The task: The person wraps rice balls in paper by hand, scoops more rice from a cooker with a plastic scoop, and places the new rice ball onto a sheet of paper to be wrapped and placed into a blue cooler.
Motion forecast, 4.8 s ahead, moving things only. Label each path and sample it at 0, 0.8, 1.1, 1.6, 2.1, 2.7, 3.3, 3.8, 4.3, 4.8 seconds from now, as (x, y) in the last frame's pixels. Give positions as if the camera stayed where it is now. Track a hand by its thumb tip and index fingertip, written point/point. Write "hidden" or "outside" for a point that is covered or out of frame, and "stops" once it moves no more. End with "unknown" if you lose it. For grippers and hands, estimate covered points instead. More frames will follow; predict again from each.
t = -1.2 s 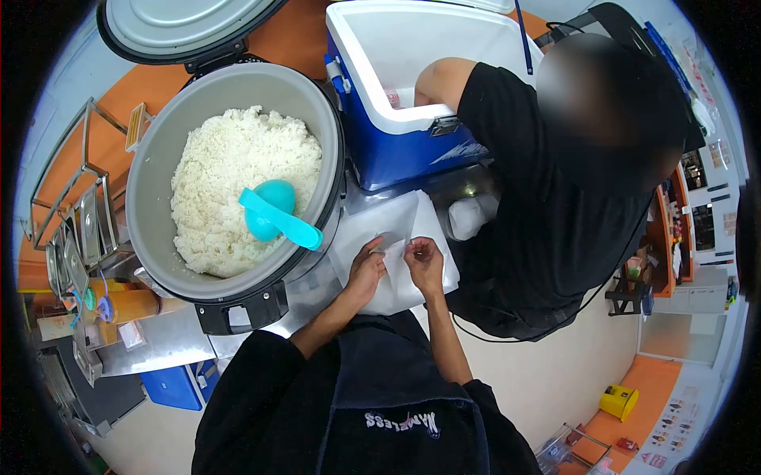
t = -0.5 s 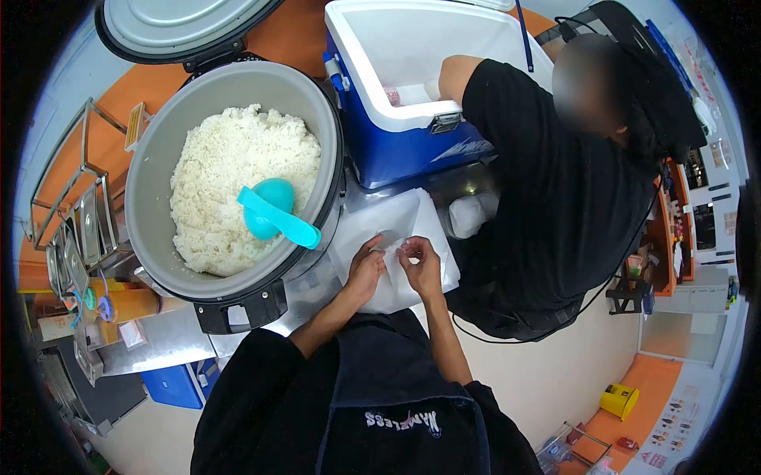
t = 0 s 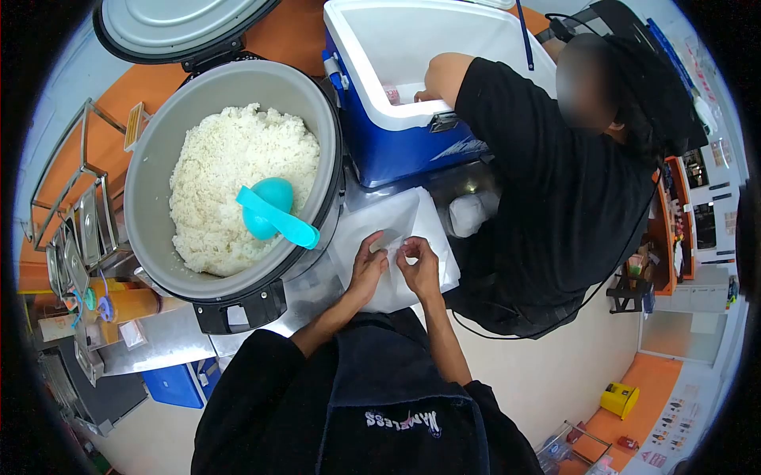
right hand: (399, 254)/(407, 242) (405, 256)/(412, 244) (408, 255)/(419, 244) (406, 257)/(416, 246) (399, 259)/(409, 244) (401, 255)/(413, 239) (414, 247)/(427, 232) (412, 247)/(423, 232) (424, 246)/(433, 234) (434, 261)/(436, 256)

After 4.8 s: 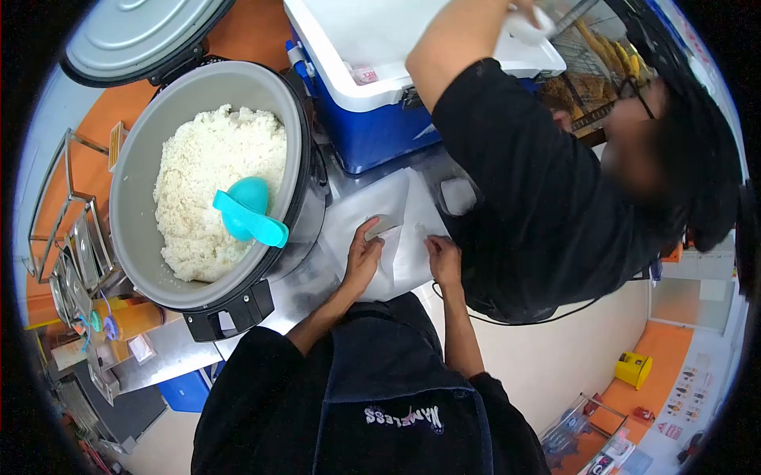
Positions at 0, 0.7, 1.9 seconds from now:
small white paper scrap: hidden (436, 245) (444, 357)
left hand: (382, 244)/(378, 220) (400, 247)/(400, 225) (436, 268)/(437, 264)
right hand: (428, 243)/(430, 238) (437, 247)/(440, 248) (450, 361)/(451, 354)

